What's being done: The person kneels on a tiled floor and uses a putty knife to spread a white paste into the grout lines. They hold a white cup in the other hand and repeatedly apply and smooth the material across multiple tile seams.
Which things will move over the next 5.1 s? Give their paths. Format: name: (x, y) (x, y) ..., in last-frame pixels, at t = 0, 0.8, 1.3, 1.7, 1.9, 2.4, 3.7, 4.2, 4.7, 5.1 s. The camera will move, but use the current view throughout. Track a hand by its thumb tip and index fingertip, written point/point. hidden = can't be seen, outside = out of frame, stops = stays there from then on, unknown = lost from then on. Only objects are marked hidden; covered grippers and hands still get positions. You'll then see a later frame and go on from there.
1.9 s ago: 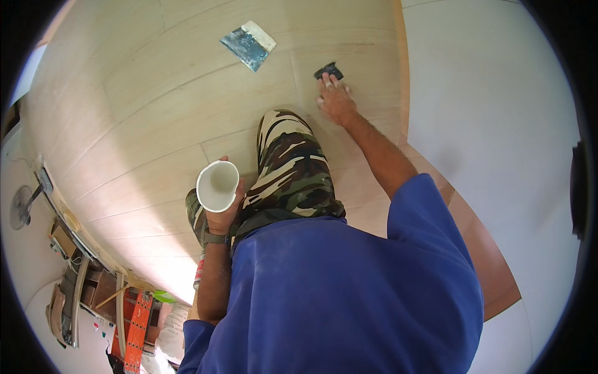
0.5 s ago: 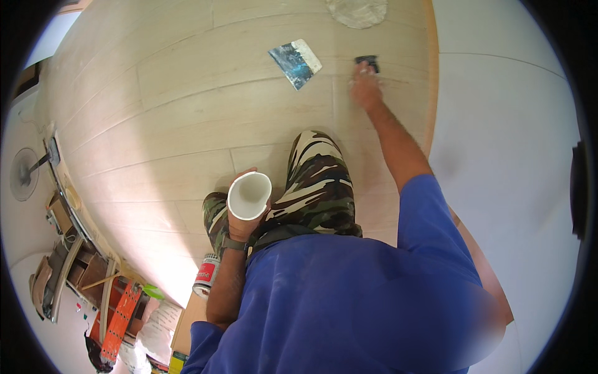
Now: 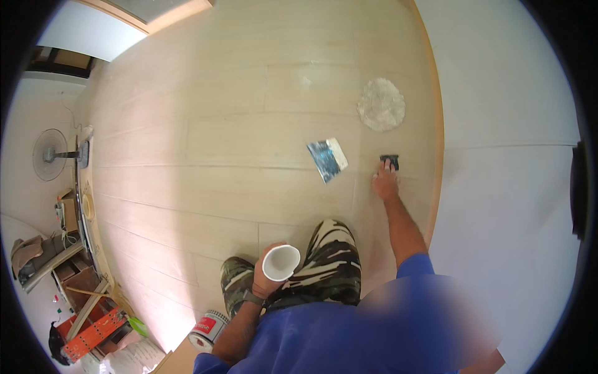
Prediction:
white plastic cup: (281, 263) (260, 267) (269, 264) (260, 274) (259, 275) (260, 272) (179, 267) (181, 288) (198, 250) (207, 202)
wide putty knife with white grip: (328, 159) (328, 159) (328, 159) (328, 159) (328, 159) (322, 158) (359, 199) (359, 188) (350, 178) (350, 178)
small black sandpaper square: (390, 162) (340, 193) (340, 193) (340, 193) (289, 188) (329, 144) (389, 186) (385, 186) (334, 150) (321, 151)
round off-white rag: (381, 104) (382, 105) (392, 203) (348, 179) (352, 189) (348, 194) (345, 188) (360, 182) (349, 176) (349, 176)
left hand: (293, 268)/(284, 246) (278, 272)/(270, 256) (285, 269)/(278, 250) (280, 279)/(267, 262) (270, 282)/(255, 263) (272, 278)/(253, 257) (192, 268)/(184, 261) (194, 282)/(185, 274) (213, 248)/(205, 242) (219, 202)/(208, 197)
right hand: (374, 180)/(381, 163) (376, 127)/(383, 113) (371, 217)/(384, 208) (328, 193)/(330, 181) (301, 193)/(301, 174) (331, 153)/(340, 147) (384, 195)/(382, 188) (380, 191)/(381, 189) (331, 160)/(337, 151) (317, 160)/(328, 147)

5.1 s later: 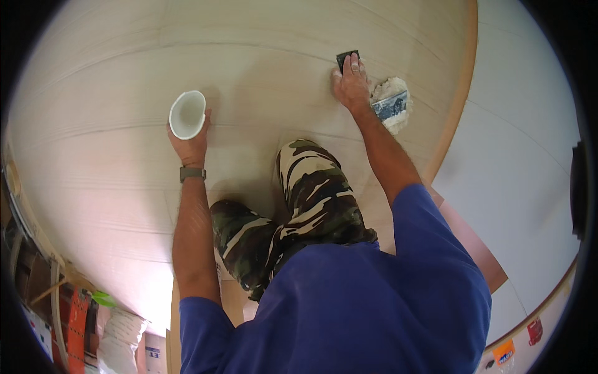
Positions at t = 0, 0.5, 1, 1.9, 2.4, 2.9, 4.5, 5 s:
white plastic cup: (188, 115) (198, 110) (197, 101) (195, 96) (196, 98) (200, 98) (197, 200) (196, 236)
wide putty knife with white grip: (392, 108) (392, 108) (392, 108) (392, 108) (392, 108) (392, 108) (392, 108) (388, 86)
small black sandpaper square: (348, 60) (393, 75) (389, 62) (373, 47) outside (271, 30) (308, 90) (308, 90)
round off-white rag: (390, 103) (390, 103) (390, 103) (390, 103) (390, 103) (390, 103) (403, 100) (372, 79)
left hand: (210, 113)/(189, 107) (219, 96)/(195, 88) (217, 90)/(191, 79) (216, 87)/(187, 75) (217, 88)/(193, 78) (217, 89)/(196, 80) (216, 179)/(184, 169) (212, 230)/(195, 221)
right hand: (345, 70)/(359, 58) (373, 77)/(390, 71) (365, 61)/(385, 56) (348, 53)/(369, 47) (340, 9)/(358, 1) (277, 57)/(284, 31) (365, 92)/(383, 83) (363, 83)/(385, 77)

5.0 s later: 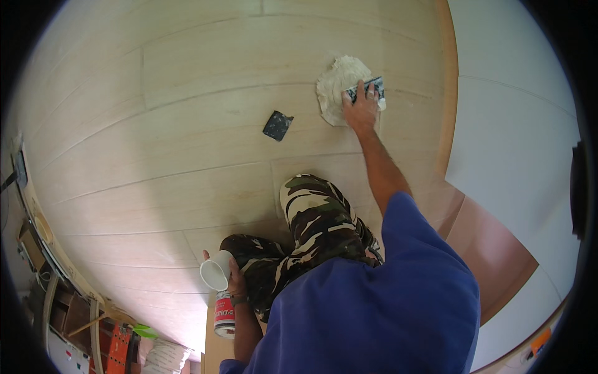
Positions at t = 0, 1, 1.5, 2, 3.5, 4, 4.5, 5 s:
white plastic cup: (217, 271) (251, 212) (220, 209) (227, 223) (233, 220) (237, 221) (246, 222) (262, 232)
wide putty knife with white grip: (366, 93) (267, 162) (237, 165) (246, 175) (248, 171) (255, 165) (262, 160) (267, 174)
round off-white rag: (344, 90) (344, 90) (366, 85) (420, 144) (324, 63) (435, 45) (434, 41) (295, 20)
left hand: (231, 264)/(214, 257) (278, 212)/(261, 187) (245, 209)/(227, 190) (259, 220)/(236, 200) (268, 218)/(240, 199) (277, 217)/(246, 192) (285, 222)/(259, 194) (301, 224)/(269, 198)
right hand: (343, 96)/(365, 82) (292, 164)/(296, 159) (340, 92)/(351, 72) (409, 138)/(416, 127) (295, 95)/(291, 68) (420, 31)/(435, 27) (422, 25)/(437, 27) (266, 47)/(268, 25)

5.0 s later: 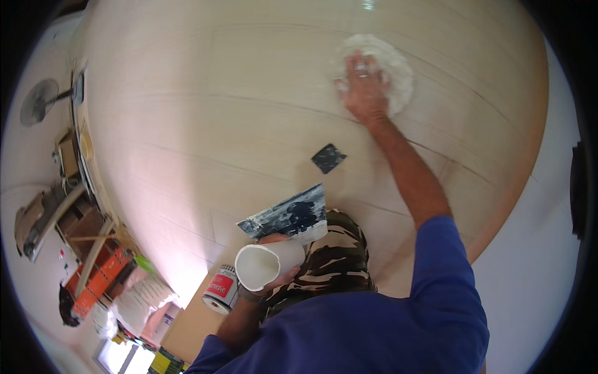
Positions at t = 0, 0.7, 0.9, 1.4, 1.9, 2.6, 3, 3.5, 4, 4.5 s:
white plastic cup: (266, 264) (248, 279) (255, 281) (238, 280) (225, 274) (217, 263) (224, 275) (244, 277) stops
wide putty knife with white grip: (292, 217) (250, 237) (258, 236) (244, 238) (237, 233) (231, 224) (240, 239) (260, 243) (255, 243) (259, 238)
small black sandpaper square: (328, 158) (328, 158) (328, 158) (328, 158) (328, 158) (328, 158) (328, 158) (328, 158) (399, 223) (392, 140)
round off-white rag: (374, 75) (278, 152) (240, 85) (300, 161) (333, 99) (346, 162) (330, 178) stops
left hand: (299, 270)/(283, 241) (272, 281)/(251, 259) (280, 276)/(256, 256) (263, 278)/(247, 256) (251, 276)/(235, 250) (241, 262)/(226, 239) (251, 281)/(237, 257) (273, 282)/(258, 261) (269, 284)/(253, 261) (270, 282)/(255, 257)
right hand: (341, 82)/(352, 58) (275, 170)/(265, 152) (235, 101)/(226, 84) (299, 186)/(286, 167) (311, 110)/(317, 85) (325, 167)/(335, 148) (324, 182)/(321, 169) (313, 215)/(307, 200) (378, 202)/(389, 191) (366, 152)/(378, 133)

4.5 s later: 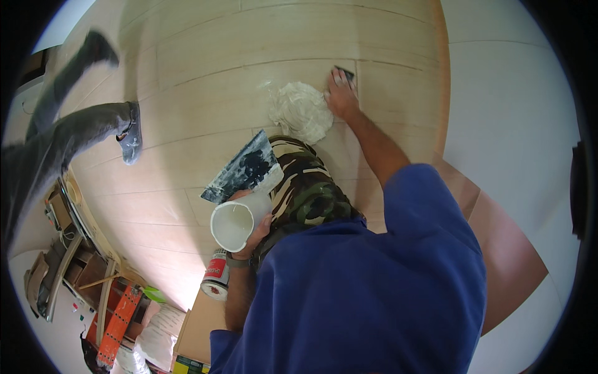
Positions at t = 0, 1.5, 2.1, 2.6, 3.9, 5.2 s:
white plastic cup: (238, 222) (242, 228) (236, 221) (233, 230) (249, 206) (212, 240)
wide putty knife with white grip: (247, 170) (248, 174) (248, 167) (245, 172) (231, 174) (205, 189)
small black sandpaper square: (345, 74) (354, 42) (429, 93) (403, 86) (286, 74) (414, 105)
round off-white rag: (300, 112) (300, 112) (300, 112) (300, 112) (300, 112) (405, 94)
left hand: (270, 218)/(248, 194) (276, 221)/(251, 196) (270, 218)/(247, 192) (268, 222)/(244, 195) (268, 207)/(246, 191) (238, 229)/(213, 219)
right hand: (327, 93)/(331, 75) (329, 42)/(333, 39) (414, 95)/(424, 84) (395, 92)/(401, 75) (288, 84)/(282, 70) (408, 100)/(419, 98)

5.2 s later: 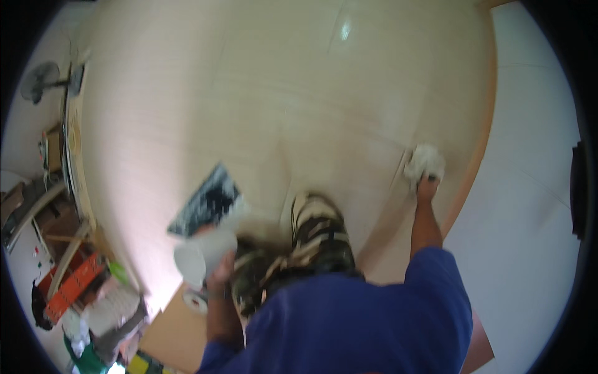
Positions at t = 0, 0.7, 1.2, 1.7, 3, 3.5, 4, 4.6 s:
white plastic cup: (203, 256) (200, 259) (209, 262) (150, 261) (93, 210) (114, 182) (159, 188) (125, 242)
wide putty knife with white grip: (211, 203) (197, 213) (195, 219) (142, 208) (103, 144) (139, 121) (151, 126) (154, 132)
small black sandpaper square: (429, 178) (382, 147) (405, 177) (422, 179) (437, 205) (428, 243) (411, 209) (240, 88)
round off-white rag: (424, 165) (328, 127) (328, 127) (328, 127) (328, 127) (328, 127) (328, 127) hidden
left hand: (233, 255)/(210, 236) (226, 251)/(204, 234) (231, 251)/(206, 237) (176, 243)/(157, 237) (121, 195)/(100, 184) (148, 174)/(132, 159) (195, 202)/(168, 172) (165, 277)/(119, 219)
right hand: (425, 172)/(436, 172) (370, 148)/(381, 140) (395, 175)/(406, 173) (413, 174)/(422, 175) (433, 196)/(435, 204) (426, 232)/(427, 238) (407, 199)/(408, 206) (230, 77)/(220, 78)

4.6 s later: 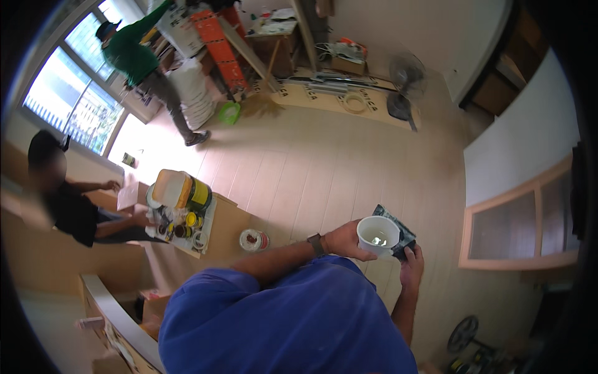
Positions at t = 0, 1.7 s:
white plastic cup: (378, 235) (343, 219)
wide putty knife with white grip: (399, 230) (381, 204)
left hand: (374, 259)/(385, 232) (358, 242)/(357, 224)
right hand: (409, 248)/(408, 241) (393, 221)/(389, 214)

